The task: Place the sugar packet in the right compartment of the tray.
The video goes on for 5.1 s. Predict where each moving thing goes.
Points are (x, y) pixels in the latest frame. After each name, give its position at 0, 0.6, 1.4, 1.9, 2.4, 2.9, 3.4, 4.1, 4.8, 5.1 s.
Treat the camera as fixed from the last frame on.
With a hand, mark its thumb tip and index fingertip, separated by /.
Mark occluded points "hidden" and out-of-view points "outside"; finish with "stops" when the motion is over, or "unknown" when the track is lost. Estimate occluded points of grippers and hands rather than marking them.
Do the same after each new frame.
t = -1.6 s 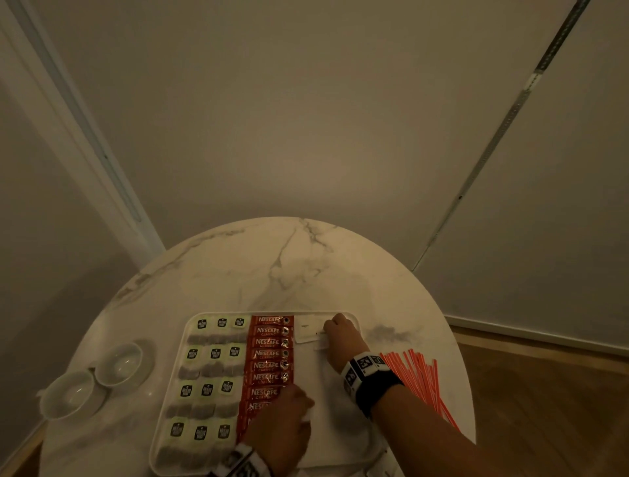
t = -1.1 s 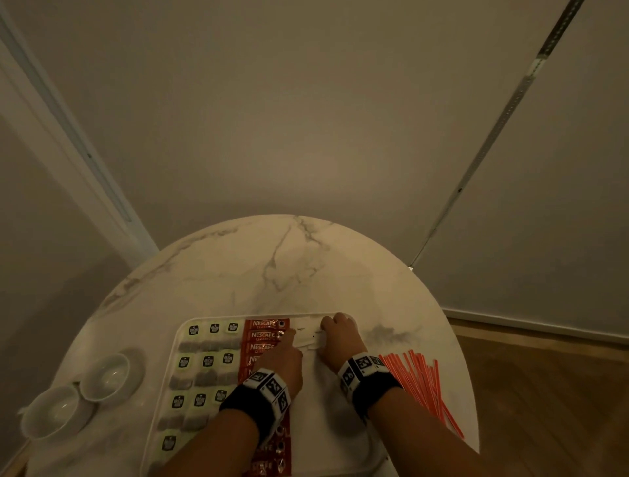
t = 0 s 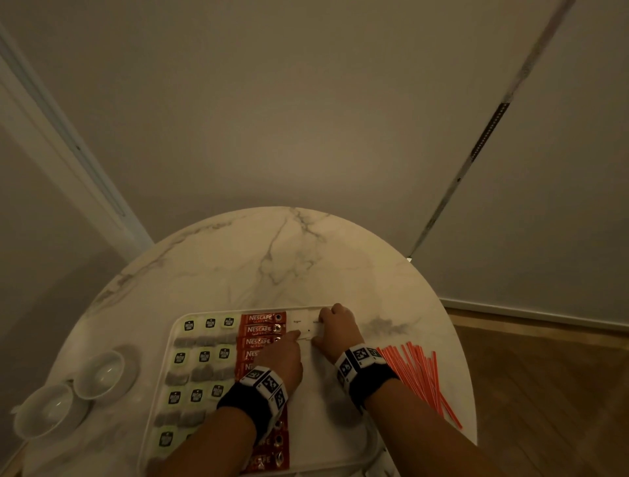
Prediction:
white sugar packet: hidden hidden hidden (305, 336) (313, 366) (303, 373) (319, 351) (317, 347) stops
left hand: (296, 357)/(298, 332) (296, 347)/(303, 324) (294, 345)/(303, 328) (303, 339)/(307, 332) (307, 376)/(309, 377) (303, 395)/(306, 389) (284, 397)/(289, 402) (282, 399)/(289, 401) (300, 364)/(302, 352) (295, 370)/(296, 353)
right hand: (313, 334)/(319, 319) (314, 332)/(318, 318) (321, 329)/(319, 317) (322, 335)/(320, 338) (322, 348)/(321, 374) (318, 388)/(326, 369) (334, 356)/(333, 353) (334, 353)/(330, 351) (293, 350)/(332, 336) (305, 355)/(332, 339)

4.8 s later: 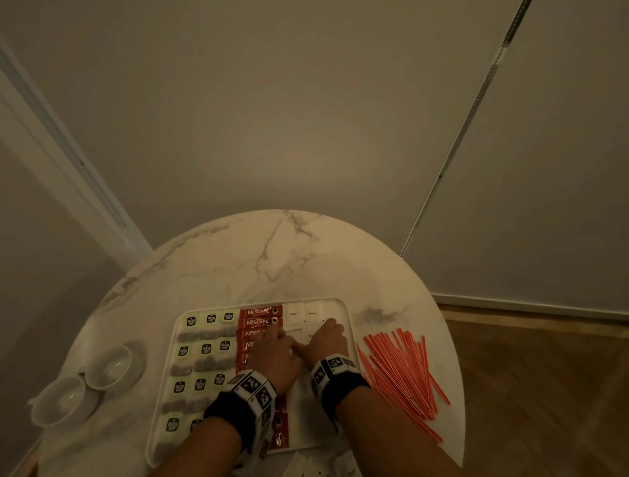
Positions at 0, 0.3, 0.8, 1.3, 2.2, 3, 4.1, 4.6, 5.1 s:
white sugar packet: hidden hidden hidden hidden (298, 450) (299, 384) (293, 341) stops
left hand: (295, 349)/(298, 339) (291, 354)/(292, 340) (288, 365)/(289, 347) (309, 447)/(314, 429) (298, 472)/(301, 435) (294, 365)/(294, 366) (282, 361)/(281, 351) (283, 357)/(286, 350) (304, 357)/(314, 332)
right hand: (289, 339)/(327, 325) (301, 343)/(326, 329) (301, 345)/(327, 331) (324, 352)/(339, 355) (311, 451)/(312, 435) (309, 384)/(304, 392) (303, 351)/(303, 348) (308, 347)/(307, 344) (323, 338)/(329, 343)

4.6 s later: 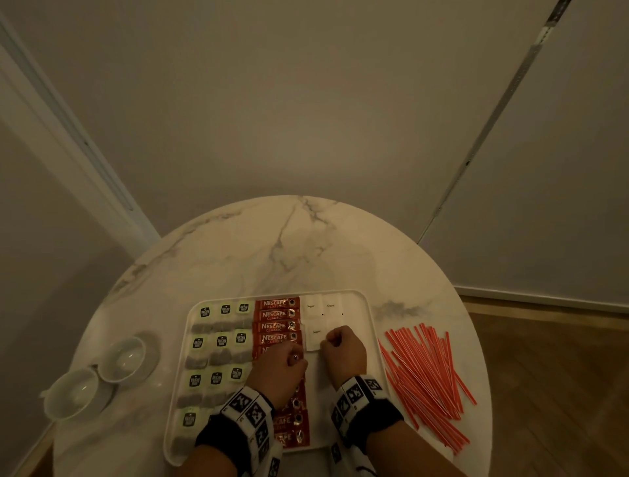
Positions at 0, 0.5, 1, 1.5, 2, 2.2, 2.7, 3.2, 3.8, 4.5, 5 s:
left hand: (304, 353)/(306, 345) (325, 353)/(334, 327) (326, 361)/(332, 327) (328, 361)/(330, 334) (308, 344)/(311, 319) (305, 346)/(315, 323) (317, 353)/(319, 326) (314, 375)/(329, 356) (308, 378)/(325, 349) (321, 386)/(331, 367) outside
right hand: (328, 342)/(327, 338) (344, 332)/(349, 338) (340, 333)/(350, 335) (337, 334)/(349, 335) (338, 336)/(350, 337) (338, 335)/(350, 338) (349, 340)/(357, 348) (341, 358)/(334, 329) (341, 344)/(336, 331) (341, 349)/(346, 332) outside

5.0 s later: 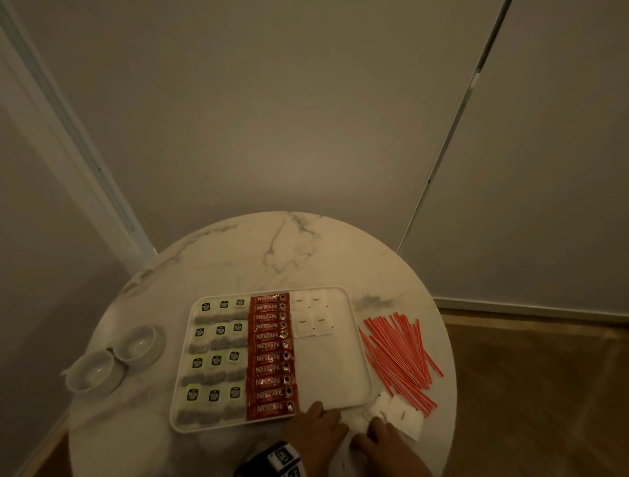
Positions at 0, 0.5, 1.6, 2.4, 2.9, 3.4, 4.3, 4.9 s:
white sugar packet: (362, 428) (362, 427) (342, 403) (326, 367) (328, 344) (327, 344) (325, 346) (325, 340)
white sugar packet: hidden hidden (296, 380) (298, 351) (304, 347) (311, 355) (309, 345) (308, 338)
left hand: (327, 454)/(326, 463) (319, 456)/(323, 433) (322, 384)/(318, 374) (322, 355)/(316, 353) (309, 344)/(315, 342) (319, 352)/(321, 342) (322, 356)/(319, 338) (311, 346)/(311, 339)
right hand: (361, 469)/(361, 454) outside/(353, 468) (346, 402)/(343, 386) (331, 347)/(331, 353) (338, 344)/(342, 338) (335, 344)/(335, 338) (337, 341)/(337, 339) (335, 332)/(335, 332)

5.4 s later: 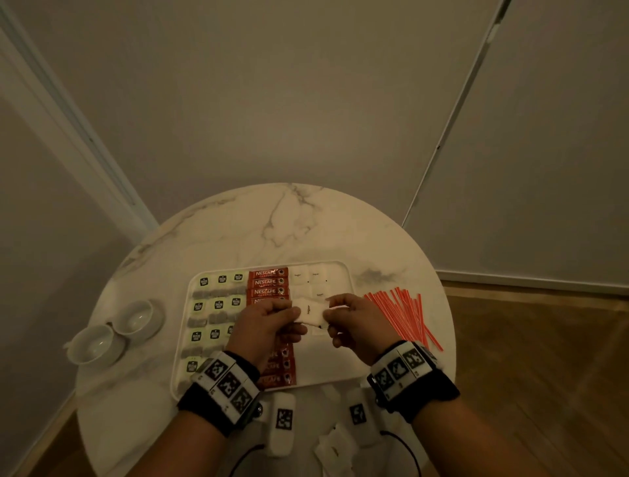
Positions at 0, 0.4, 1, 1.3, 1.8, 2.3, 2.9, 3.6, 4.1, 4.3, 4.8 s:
white sugar packet: (310, 312) (302, 324) (309, 332) (307, 342) (304, 323) stops
left hand: (298, 312)/(298, 306) (299, 327)/(289, 307) (299, 325)/(302, 325) (301, 326)/(302, 330) (286, 323)/(292, 328) (296, 333)/(302, 331) (298, 338)/(304, 324) (304, 353)/(306, 328) (300, 350)/(306, 323) (299, 350)/(306, 323) (306, 348)/(313, 322)
right hand: (323, 315)/(323, 310) (312, 334)/(313, 315) (315, 324)/(307, 330) (314, 342)/(315, 344) (317, 331)/(317, 328) (318, 326)/(318, 325) (324, 323)/(324, 327) (327, 319)/(339, 321) (325, 322)/(337, 324) (324, 322)/(337, 323) (327, 320)/(341, 320)

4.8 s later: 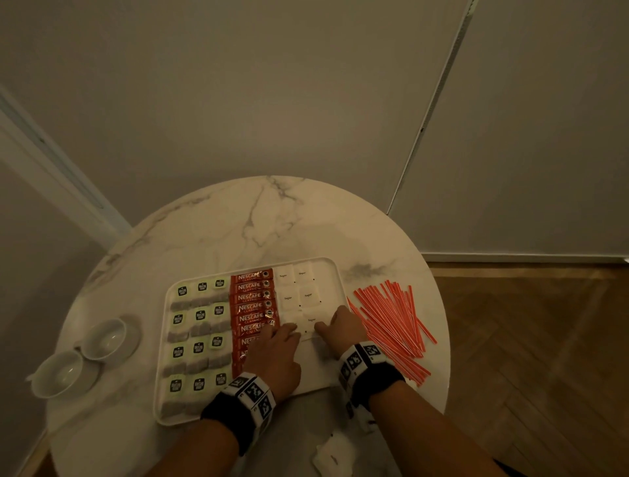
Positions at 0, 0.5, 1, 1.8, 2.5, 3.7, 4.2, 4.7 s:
white sugar packet: (396, 384) (390, 380) (396, 393) (343, 377) (317, 347) (306, 341) (317, 360) (319, 350)
white sugar packet: (334, 458) (342, 475) (329, 445) (306, 393) (286, 358) hidden hidden (299, 371)
left hand: (296, 356)/(302, 327) outside/(353, 436) (326, 473)/(331, 433) (337, 398)/(326, 389) (311, 356)/(306, 357) (310, 352)/(309, 351) (315, 378)/(314, 393) (306, 364)/(309, 354)
right hand: (317, 323)/(331, 320) (392, 390)/(398, 376) (380, 426)/(388, 395) (340, 383)/(338, 383) (321, 335)/(319, 347) (323, 335)/(322, 325) (326, 360)/(329, 369) (328, 347)/(330, 355)

